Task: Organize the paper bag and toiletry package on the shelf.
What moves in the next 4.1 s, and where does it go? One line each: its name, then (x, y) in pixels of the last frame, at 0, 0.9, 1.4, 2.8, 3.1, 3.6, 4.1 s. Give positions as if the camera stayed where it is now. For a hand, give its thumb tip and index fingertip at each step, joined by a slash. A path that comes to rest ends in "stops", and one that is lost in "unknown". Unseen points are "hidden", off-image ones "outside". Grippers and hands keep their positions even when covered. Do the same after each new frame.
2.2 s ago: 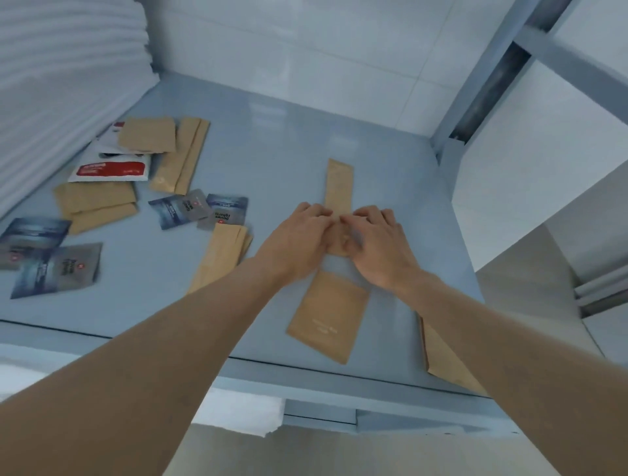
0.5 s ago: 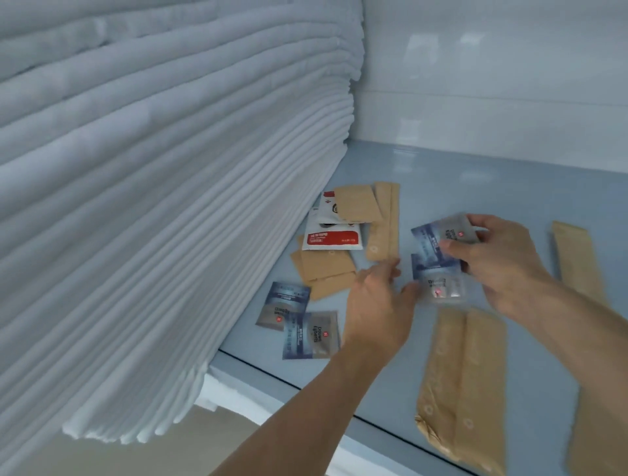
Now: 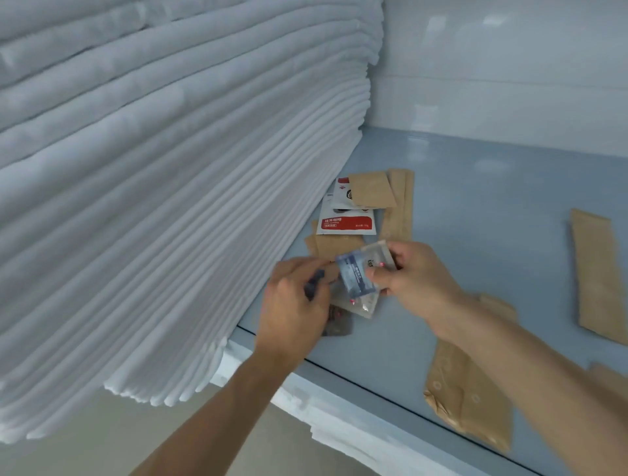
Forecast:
blue and silver sachets: (365, 270) (345, 312) (328, 315) (278, 297) stops
long narrow kraft packet: (398, 204) (398, 204) (398, 204) (398, 204) (398, 204) (426, 204) (450, 223)
square kraft packet: (339, 245) (339, 245) (339, 245) (339, 245) (372, 246) (401, 246) (402, 250)
left hand: (320, 280)/(330, 256) (331, 322)/(313, 303) (329, 351)/(313, 323) (360, 271)/(356, 234) (378, 260)/(380, 247) (395, 270)/(399, 271) (426, 249)/(426, 240)
right hand: (369, 272)/(362, 265) (361, 298)/(361, 287) (327, 319)/(327, 271) (359, 270)/(351, 246) (390, 273)/(380, 265) (431, 243)/(439, 219) (463, 267)/(454, 259)

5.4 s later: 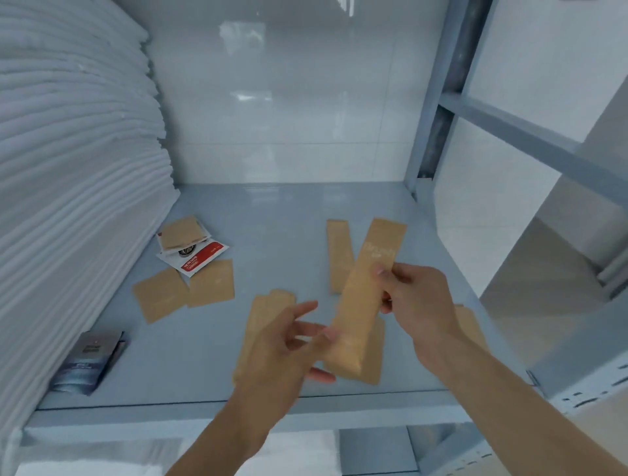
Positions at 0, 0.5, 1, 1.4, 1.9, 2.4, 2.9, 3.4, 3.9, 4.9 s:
long narrow kraft packet: (365, 292) (344, 247) stops
square kraft packet: (161, 294) (161, 294) (161, 294) (161, 294) (150, 287) (181, 302) (183, 282) (331, 298) (389, 320) (360, 346)
square kraft packet: (210, 283) (210, 283) (210, 283) (210, 283) (197, 285) (218, 295) (261, 256) (336, 263) (358, 310) (330, 339)
left hand: (330, 333)/(322, 306) (356, 278)/(354, 253) (352, 286)/(353, 269) (292, 251)/(294, 243) (184, 296)/(168, 289) (180, 306)/(161, 276) (181, 272)/(175, 255) (310, 265)/(328, 277) (380, 320)/(376, 289) (303, 276)/(307, 274)
right hand: (377, 267)/(367, 280) (350, 247)/(356, 227) (347, 258)/(343, 245) (297, 241)/(288, 228) (186, 298)/(202, 258) (207, 307)/(225, 266) (281, 245)/(282, 237) (368, 254)/(357, 261) (408, 312)/(402, 292) (324, 288)/(323, 270)

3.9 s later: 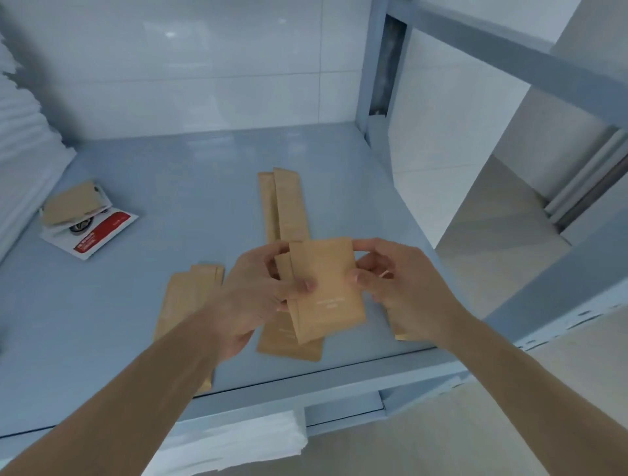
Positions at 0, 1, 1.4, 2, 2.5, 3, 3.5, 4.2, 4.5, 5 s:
square kraft packet: (327, 287) (299, 320) stops
square kraft packet: (289, 280) (258, 312) stops
kraft Glow Up packet: (72, 203) (72, 203) (72, 203) (75, 203) (155, 178) (242, 224) (308, 257) (407, 281) (397, 296) (403, 280)
left hand: (317, 287)/(312, 250) (218, 245)/(226, 241) (85, 260)/(94, 243) (71, 239)/(78, 225) (88, 199)/(99, 201) (207, 243)/(214, 227) (289, 252)/(303, 230) (400, 288)/(401, 246) (393, 297)/(399, 284) (327, 253)/(339, 240)
right hand: (351, 274)/(343, 251) (248, 257)/(247, 234) (99, 267)/(103, 247) (85, 222)/(79, 212) (145, 189)/(136, 192) (236, 231)/(218, 220) (334, 256)/(313, 249) (444, 283)/(442, 263) (433, 288)/(423, 277) (380, 251)/(362, 239)

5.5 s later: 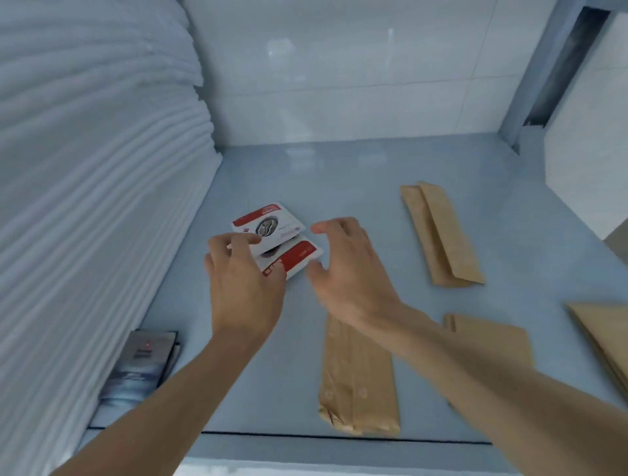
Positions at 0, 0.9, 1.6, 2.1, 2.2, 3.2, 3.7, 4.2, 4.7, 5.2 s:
white and red coffee packets: (276, 238) (290, 241) (251, 298) (260, 354) (255, 354) hidden hidden hidden (239, 359) (239, 359)
left hand: (275, 266)/(253, 240) (259, 278)/(235, 238) (251, 299)/(248, 282) (246, 339)/(232, 335) (242, 336)/(229, 336) unknown
right hand: (313, 253)/(309, 220) (315, 223)/(309, 229) (278, 302)/(271, 281) (286, 360)/(290, 323) (283, 357)/(295, 321) unknown

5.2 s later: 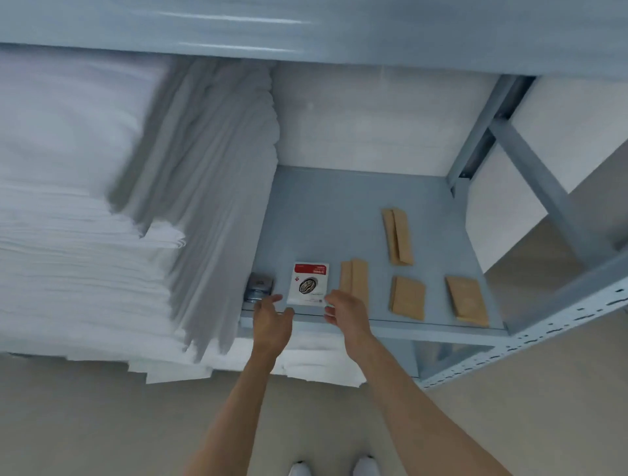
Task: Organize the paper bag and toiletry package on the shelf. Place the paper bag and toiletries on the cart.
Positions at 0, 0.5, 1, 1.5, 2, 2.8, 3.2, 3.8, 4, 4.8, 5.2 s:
blue and silver sachets: (259, 288) (262, 285) (268, 290) (281, 296) (288, 283) (496, 277) outside outside outside outside outside
white and red coffee packets: (308, 285) (308, 284) (298, 282) (312, 278) (326, 271) (567, 314) outside hidden outside outside outside
left hand: (289, 309)/(282, 296) (276, 302)/(260, 283) (276, 301)/(267, 290) (291, 310)/(283, 297) (300, 291)/(290, 279) (503, 280)/(520, 271) outside outside outside outside outside
right hand: (324, 301)/(318, 299) (310, 288)/(323, 273) (298, 283)/(307, 279) (315, 282)/(320, 278) (331, 275)/(334, 265) (583, 318)/(586, 307) outside unknown

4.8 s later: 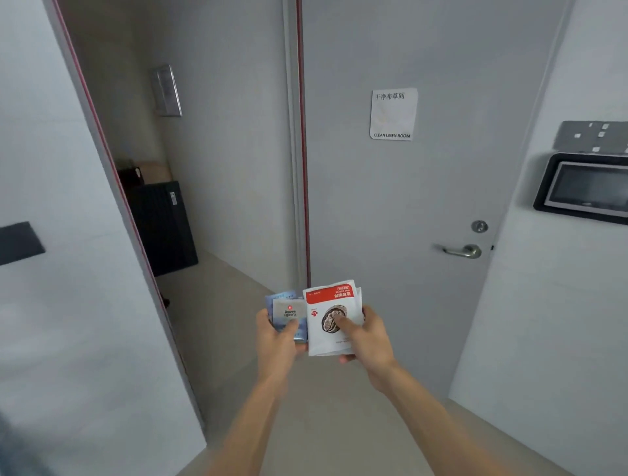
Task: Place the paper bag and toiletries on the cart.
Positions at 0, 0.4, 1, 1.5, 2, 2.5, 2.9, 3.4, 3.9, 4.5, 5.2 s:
blue and silver sachets: (287, 316) (272, 252) (226, 201) (226, 186) (212, 176) (192, 166) (189, 167) (181, 160) (158, 162) (134, 174) (116, 167)
white and red coffee packets: (333, 318) (307, 250) (257, 198) (252, 180) (236, 170) (212, 163) (207, 165) (196, 160) (171, 159) (140, 171) (118, 163)
left hand: (295, 319)/(284, 306) (276, 256)/(264, 245) (228, 202)/(219, 196) (228, 187)/(222, 182) (213, 177)/(208, 174) (193, 166)/(188, 163) (191, 168)/(186, 165) (184, 161)/(179, 159) (160, 163)/(155, 160) (137, 174)/(128, 172) (117, 166)/(109, 164)
right hand: (335, 313)/(340, 310) (307, 247)/(312, 246) (256, 195)/(259, 195) (252, 178)/(254, 178) (235, 168)/(236, 168) (211, 161)/(212, 162) (207, 163)/(208, 164) (196, 159)/(196, 159) (170, 157)/(171, 158) (139, 170)/(139, 172) (118, 162)/(116, 163)

